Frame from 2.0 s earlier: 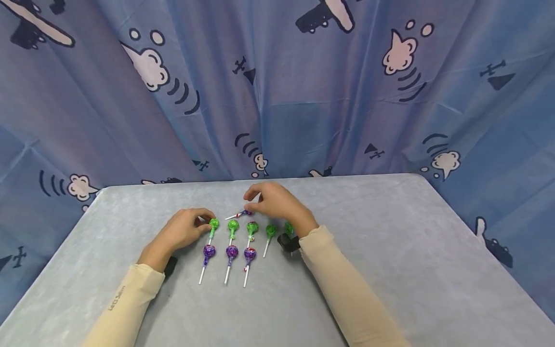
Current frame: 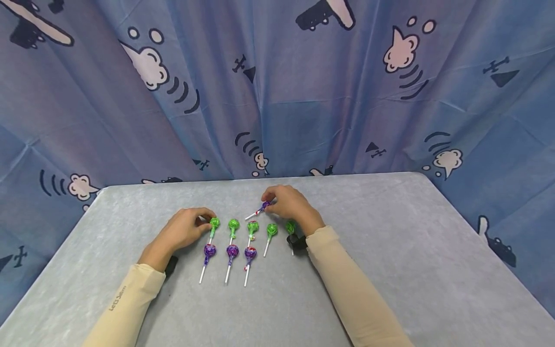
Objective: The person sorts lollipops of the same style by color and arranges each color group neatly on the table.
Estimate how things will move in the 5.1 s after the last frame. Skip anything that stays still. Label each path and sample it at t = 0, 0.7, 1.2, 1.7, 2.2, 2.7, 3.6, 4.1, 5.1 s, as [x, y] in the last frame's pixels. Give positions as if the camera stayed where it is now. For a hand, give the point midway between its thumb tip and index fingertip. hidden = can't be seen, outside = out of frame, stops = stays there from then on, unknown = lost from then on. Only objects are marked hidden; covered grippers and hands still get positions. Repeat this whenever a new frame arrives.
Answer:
purple lollipop: [261, 209] [263, 210] [263, 209] [271, 208] [271, 205] [273, 200] [288, 210] [285, 215] [279, 234]
right hand: [274, 207] [274, 208] [275, 206] [282, 203] [283, 200] [285, 195] [300, 205] [295, 210] [289, 228]

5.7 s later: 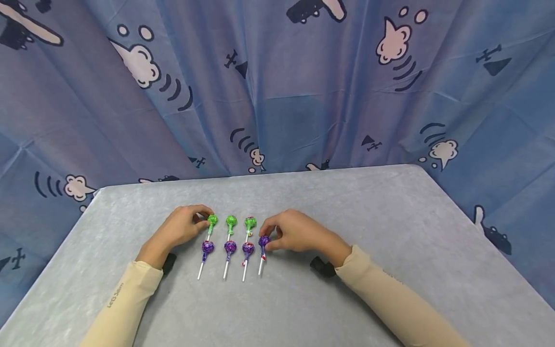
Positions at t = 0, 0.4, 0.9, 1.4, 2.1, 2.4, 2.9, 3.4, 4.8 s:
purple lollipop: [263, 252] [262, 259] [271, 251] [259, 261] [265, 258] [267, 258] [272, 257] [272, 258] [267, 259]

